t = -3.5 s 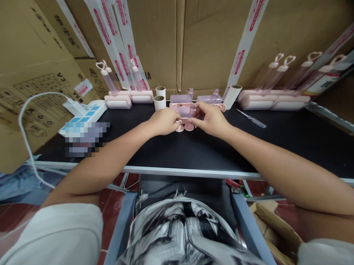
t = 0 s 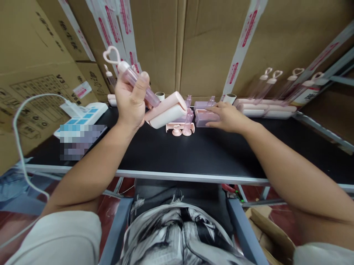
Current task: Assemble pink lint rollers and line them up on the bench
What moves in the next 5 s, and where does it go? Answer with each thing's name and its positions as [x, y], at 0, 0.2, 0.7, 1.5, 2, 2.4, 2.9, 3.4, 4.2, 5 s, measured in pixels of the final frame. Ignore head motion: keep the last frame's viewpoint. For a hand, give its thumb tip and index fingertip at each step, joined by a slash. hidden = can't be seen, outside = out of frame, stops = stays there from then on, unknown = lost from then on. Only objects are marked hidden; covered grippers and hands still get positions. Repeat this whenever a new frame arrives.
translucent pink handle tube: [141, 86] [160, 98] [179, 120] hidden hidden hidden [124, 145] hidden hidden hidden
pink heart-loop handle cap: [115, 58] [142, 72] [150, 91] hidden hidden hidden hidden hidden hidden hidden
pink roller frame: [165, 106] [177, 119] [199, 127] [191, 135] [184, 138] [180, 131] [148, 126] [145, 124] [139, 120] [139, 120]
white adhesive roll: [168, 116] [180, 129] [209, 131] [194, 145] [188, 141] [193, 136] [202, 126] [188, 132] [188, 138] [185, 139]
round pink end cap: hidden hidden hidden hidden hidden [190, 133] [205, 118] [178, 130] [176, 137] [169, 136]
left hand: [146, 77]/[148, 80] [169, 95]/[165, 91] [185, 120]/[184, 109] [198, 136]/[193, 132] [186, 142]/[181, 140] [191, 151]/[179, 130] [158, 135]/[146, 129] [158, 129]/[150, 123] [174, 140]/[180, 136] [166, 140]/[174, 135]
right hand: [206, 123]/[203, 110] [204, 133]/[193, 107] [200, 123]/[199, 114] [183, 146]/[187, 135] [179, 152]/[179, 144] [180, 150]/[181, 134] [190, 135]/[192, 126] [181, 144]/[179, 129] [183, 149]/[177, 136] [198, 147]/[181, 137]

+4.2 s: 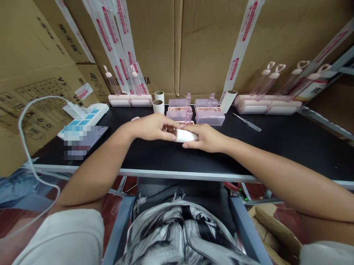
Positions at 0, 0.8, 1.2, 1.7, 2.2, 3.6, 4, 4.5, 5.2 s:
white adhesive roll: [186, 136] [183, 138] [182, 142] [182, 140] [182, 137] [187, 139] [187, 139] [187, 139] [225, 97]
round pink end cap: [176, 135] [168, 135] [165, 141] [165, 140] [164, 137] [187, 131] [190, 132] [216, 133] [216, 133]
round pink end cap: hidden [198, 140] [197, 141] [196, 139] [197, 137] [203, 134] stops
left hand: [174, 139]/[180, 134] [165, 139]/[174, 133] [162, 145]/[167, 140] [162, 144]/[166, 138] [162, 139]/[167, 132] [186, 139]/[190, 127] [187, 139]/[191, 127] [184, 133]/[180, 134] [189, 120]/[186, 104]
right hand: [182, 147]/[177, 135] [198, 146]/[181, 135] [197, 146]/[182, 139] [197, 144]/[182, 139] [198, 142]/[187, 136] [194, 129]/[201, 130] [188, 133]/[198, 130] [215, 136]/[225, 137] [228, 92]/[252, 72]

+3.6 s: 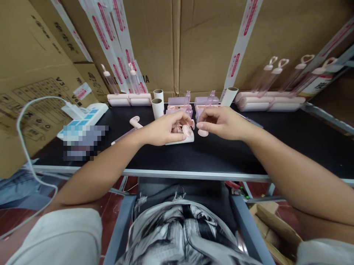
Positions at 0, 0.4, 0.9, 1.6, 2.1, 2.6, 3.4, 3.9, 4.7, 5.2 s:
translucent pink handle tube: [125, 136] [125, 136] [125, 136] [125, 136] [125, 136] [122, 140] [176, 130] [181, 126] [142, 99] [144, 113]
pink roller frame: [136, 122] [136, 122] [136, 122] [136, 122] [136, 122] [142, 131] [197, 130] [211, 118] [273, 81] [207, 119]
white adhesive roll: [181, 140] [181, 140] [181, 140] [225, 93] [233, 106] stops
round pink end cap: [186, 130] [189, 130] [216, 131] stops
left hand: [186, 138]/[190, 126] [187, 138]/[191, 126] [183, 132]/[180, 133] [188, 119]/[185, 102] [143, 119]/[132, 119] [135, 136]/[131, 134] [193, 142]/[184, 132] [204, 138]/[190, 128] [163, 107]/[162, 112] [172, 122]/[164, 118]
right hand: [194, 128]/[201, 128] [188, 132]/[198, 129] [215, 134]/[225, 135] [228, 89]/[254, 67] [230, 103]/[242, 82] [241, 87]/[254, 69] [201, 130]/[191, 131] [205, 124]/[207, 136] [241, 108]/[241, 103] [211, 119]/[212, 120]

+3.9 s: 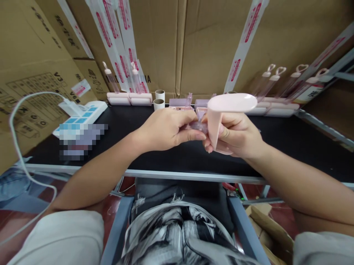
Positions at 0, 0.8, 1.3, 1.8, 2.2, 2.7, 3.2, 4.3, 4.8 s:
translucent pink handle tube: [191, 127] [160, 98] [160, 112] [166, 113] [167, 113] [174, 115] [177, 116] [184, 124] [196, 128]
pink roller frame: [220, 120] [280, 87] [208, 122] [209, 126] [210, 126] [208, 125] [208, 126] [214, 126] [214, 126]
left hand: [209, 140]/[193, 129] [171, 107]/[166, 113] [179, 122]/[168, 118] [179, 121]/[168, 119] [178, 120]/[168, 118] [180, 122]/[169, 119] [180, 122]/[171, 120] [188, 133]/[183, 128] [183, 133]/[179, 128]
right hand: [213, 126]/[212, 138] [248, 112]/[245, 107] [212, 121]/[212, 122] [213, 125]/[212, 126] [212, 126]/[214, 126] [213, 126]/[211, 130] [210, 135]/[212, 133] [199, 126]/[200, 125] [202, 131]/[203, 131]

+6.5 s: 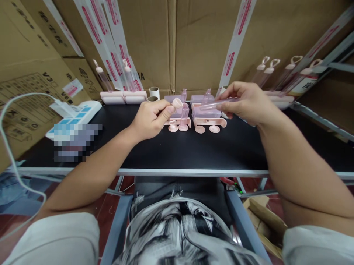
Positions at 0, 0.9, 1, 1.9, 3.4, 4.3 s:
translucent pink handle tube: [216, 106] [204, 116] stops
pink heart-loop handle cap: [176, 104] [178, 105] [178, 105] [180, 110] [216, 125] [214, 125]
left hand: [177, 108]/[166, 120] [178, 109]/[168, 121] [179, 109]/[168, 121] [182, 115]/[170, 126] [144, 78]/[149, 94] [129, 71]/[136, 87]
right hand: [213, 109]/[225, 100] [201, 120]/[202, 110] [201, 120]/[203, 110] [201, 112]/[206, 102] [220, 123]/[223, 125] [218, 125]/[221, 127]

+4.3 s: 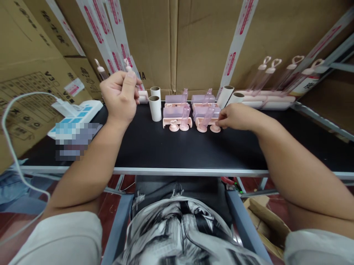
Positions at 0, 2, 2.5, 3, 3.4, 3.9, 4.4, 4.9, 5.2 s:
translucent pink handle tube: [207, 117] [207, 117] [207, 117] [207, 117] [207, 117] [207, 117] [207, 117] [208, 117] [218, 103]
left hand: [130, 71]/[137, 86] [133, 97]/[136, 98] [137, 97]/[137, 99] [116, 73]/[124, 80] [115, 74]/[120, 82] [125, 78]/[127, 85] [146, 90]/[146, 89] [151, 92]/[150, 92] [172, 105]/[172, 95]

